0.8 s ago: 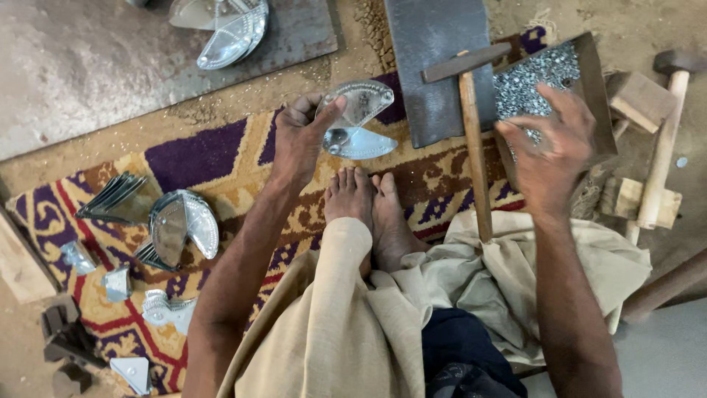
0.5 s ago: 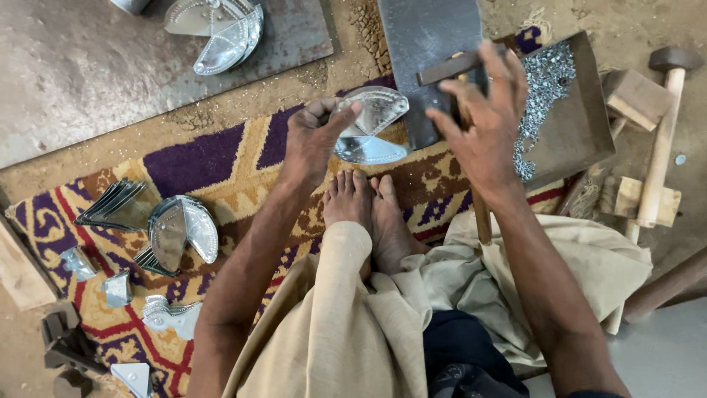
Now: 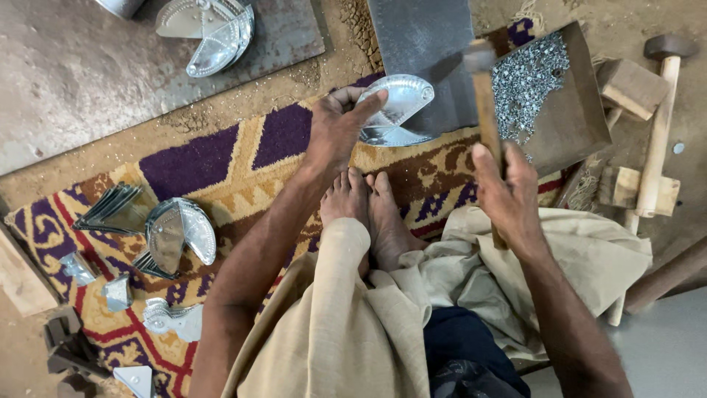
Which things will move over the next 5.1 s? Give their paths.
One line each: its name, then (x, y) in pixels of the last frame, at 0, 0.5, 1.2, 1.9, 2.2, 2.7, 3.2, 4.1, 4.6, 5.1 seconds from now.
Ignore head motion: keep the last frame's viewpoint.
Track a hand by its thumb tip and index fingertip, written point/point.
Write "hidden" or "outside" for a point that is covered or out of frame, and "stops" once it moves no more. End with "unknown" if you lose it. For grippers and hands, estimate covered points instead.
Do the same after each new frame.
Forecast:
wooden-handled cross-peen hammer: (486, 116) (507, 128) (522, 108) (477, 114) (474, 111) (474, 111) (474, 111) (492, 146) (467, 144) (465, 143)
shiny rounded metal corner piece: (395, 109) (398, 108) (392, 104) (379, 101) (325, 96) (352, 87) (368, 96) (392, 89) stops
left hand: (383, 95)/(381, 103) (383, 93)/(381, 101) (378, 94)/(373, 97) (358, 103)/(354, 93) (315, 81)/(326, 78) (343, 85)/(345, 95) (361, 91)/(357, 79) (388, 87)/(384, 81) (389, 79)/(382, 75) (389, 82)/(382, 74)
right hand: (476, 154)/(481, 167) (509, 179)/(492, 199) (506, 172)/(496, 193) (502, 131)/(476, 159) (501, 91)/(503, 89) (523, 106)/(562, 75) (424, 128)/(486, 80) (496, 179)/(483, 191) (460, 179)/(468, 196) (473, 172)/(472, 187)

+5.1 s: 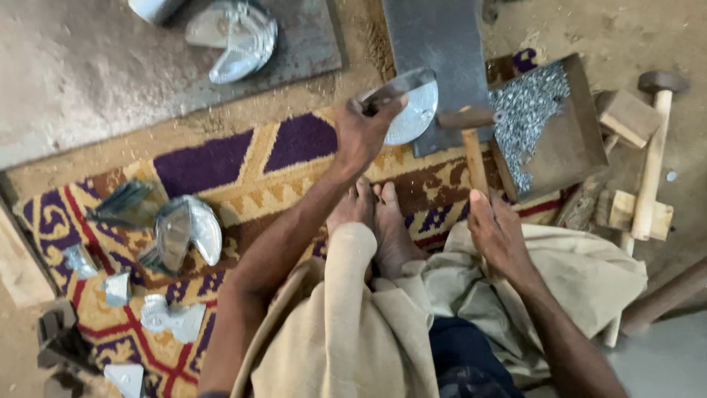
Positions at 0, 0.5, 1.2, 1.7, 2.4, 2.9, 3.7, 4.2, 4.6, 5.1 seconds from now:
wooden-handled cross-peen hammer: (474, 158) (482, 122) (482, 122) (482, 122) (484, 155) (469, 155) (517, 132) (471, 144) (469, 134) (478, 134)
shiny rounded metal corner piece: (407, 106) (371, 116) (387, 136) (387, 150) (410, 138) (412, 134) (412, 133) (412, 135) (263, 60) (254, 50)
stack of shiny rounded metal corner pieces: (237, 39) (237, 39) (237, 39) (237, 39) (237, 39) (237, 39) (237, 39) (237, 39) (237, 39) (253, 52)
left hand: (400, 101)/(393, 93) (348, 98)/(353, 107) (373, 116)/(371, 121) (375, 124)/(371, 132) (399, 115)/(396, 122) (399, 111)/(398, 120) (400, 114)/(395, 120) (400, 114)/(396, 121) (240, 20)/(233, 27) (238, 36)/(228, 23)
right hand: (476, 190)/(474, 205) (500, 120)/(505, 122) (524, 142)/(526, 138) (429, 136)/(444, 113) (488, 192)/(482, 211) (482, 192)/(480, 203) (509, 189)/(501, 216) (476, 175)/(471, 200) (498, 155)/(468, 180) (458, 187)/(457, 202)

